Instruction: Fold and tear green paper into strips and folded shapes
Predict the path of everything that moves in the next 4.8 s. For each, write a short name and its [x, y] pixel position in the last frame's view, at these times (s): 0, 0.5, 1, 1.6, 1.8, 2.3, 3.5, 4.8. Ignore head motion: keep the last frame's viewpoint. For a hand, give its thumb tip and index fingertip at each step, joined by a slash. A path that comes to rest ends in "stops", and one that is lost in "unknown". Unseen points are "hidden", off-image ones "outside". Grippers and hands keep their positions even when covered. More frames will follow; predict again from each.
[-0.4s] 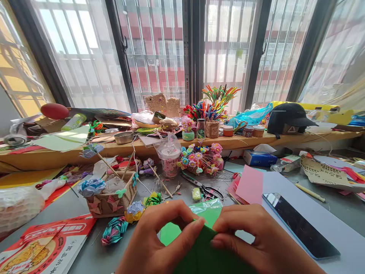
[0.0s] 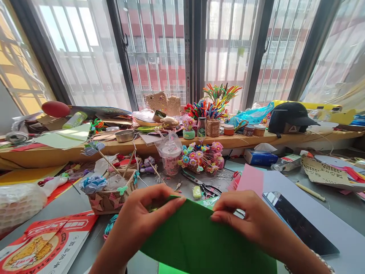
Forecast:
folded green paper sheet: [197, 240] [174, 203] [210, 193] [197, 208] [203, 213] [206, 214] [209, 221] [203, 211]
left hand: [186, 200]/[182, 211] [130, 173]/[124, 171] unknown
right hand: [210, 217]/[215, 225] [231, 188]/[234, 195] [223, 183]/[215, 190] [222, 203]/[241, 211] [218, 194]/[227, 206] [216, 189]/[223, 201] [218, 212]/[209, 216] [211, 204]/[205, 201]

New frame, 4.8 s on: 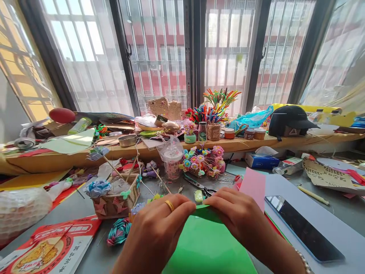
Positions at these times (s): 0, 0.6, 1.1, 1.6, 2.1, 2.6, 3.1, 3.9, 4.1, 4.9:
folded green paper sheet: [204, 213] [219, 199] [208, 208] [205, 201] [206, 207] [206, 213] [205, 190] [204, 216] [207, 214] [201, 202]
left hand: [187, 211]/[194, 211] [168, 219]/[175, 207] [195, 215]/[198, 209] [178, 208]/[186, 201] [175, 216]/[189, 207] [188, 217]/[196, 213] [176, 207]/[185, 206] [168, 213]/[176, 202] [182, 217]/[189, 202] [170, 205]/[177, 200]
right hand: [212, 206]/[206, 204] [230, 194]/[224, 197] [220, 205]/[214, 206] [238, 186]/[230, 177] [222, 199]/[214, 203] [217, 204]/[209, 208] [252, 176]/[242, 172] [220, 202]/[213, 207] [216, 206]/[208, 211] [252, 173]/[244, 170]

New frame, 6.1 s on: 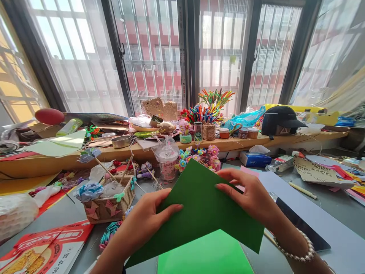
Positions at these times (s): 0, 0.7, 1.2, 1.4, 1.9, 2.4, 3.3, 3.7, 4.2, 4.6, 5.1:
folded green paper sheet: [197, 207] [182, 203] [206, 255] [206, 253] [203, 255] [199, 251] [188, 262] [195, 262] [198, 257] stops
left hand: [185, 205]/[189, 200] [173, 200]/[177, 198] [174, 227]/[177, 215] [209, 261]/[200, 223] outside/[210, 233] outside/[200, 246] [150, 238]/[143, 244] [173, 239]/[177, 228] outside/[211, 230] outside/[208, 226] [214, 263]/[205, 220]
right hand: [218, 186]/[215, 178] [224, 192]/[212, 181] [233, 231]/[233, 230] [234, 237]/[229, 231] [233, 260]/[218, 237] outside/[203, 249] outside/[204, 263] outside/[206, 260] outside/[208, 233] [212, 243]/[203, 219] [209, 231]/[200, 220]

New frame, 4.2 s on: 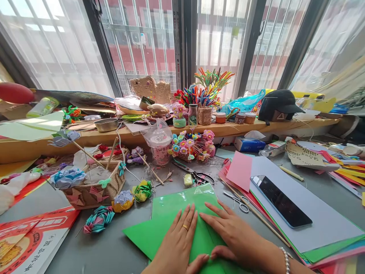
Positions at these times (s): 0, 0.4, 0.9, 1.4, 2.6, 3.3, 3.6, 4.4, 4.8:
folded green paper sheet: [188, 240] [187, 239] [186, 239] [186, 239] [188, 248] [190, 250] [190, 250] [189, 246] [190, 246]
left hand: [206, 258]/[203, 214] [205, 254]/[200, 210] [204, 243]/[197, 204] [205, 241]/[196, 206] [196, 227]/[194, 204] [196, 226]/[193, 204] [196, 226]/[194, 204] [196, 226]/[196, 202] [198, 254]/[198, 214]
right hand: [212, 262]/[199, 216] [203, 226]/[195, 203] [201, 214]/[192, 204] [213, 223]/[199, 218] [219, 234]/[202, 231] [238, 256]/[220, 260] [244, 271]/outside unknown

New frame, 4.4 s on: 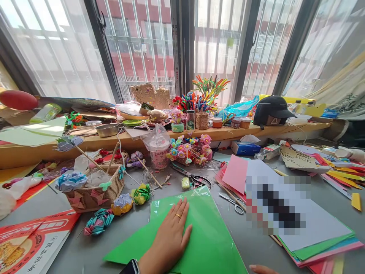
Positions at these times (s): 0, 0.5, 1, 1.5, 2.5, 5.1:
folded green paper sheet: [185, 245] [185, 244] [181, 241] [181, 242] [180, 239] [187, 241]
left hand: [192, 227]/[192, 204] [193, 252]/[193, 214] [193, 256]/[188, 213] [192, 253]/[187, 211] [190, 226]/[189, 204] [192, 236]/[193, 209]

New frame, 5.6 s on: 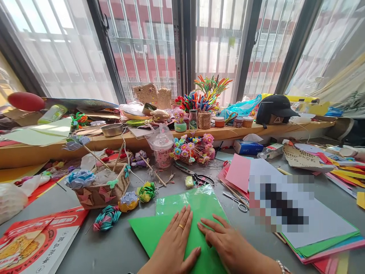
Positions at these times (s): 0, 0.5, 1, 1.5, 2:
left hand: [198, 249]/[197, 214] [197, 244]/[195, 212] [189, 227]/[183, 205] [189, 224]/[187, 204] [185, 218]/[184, 200]

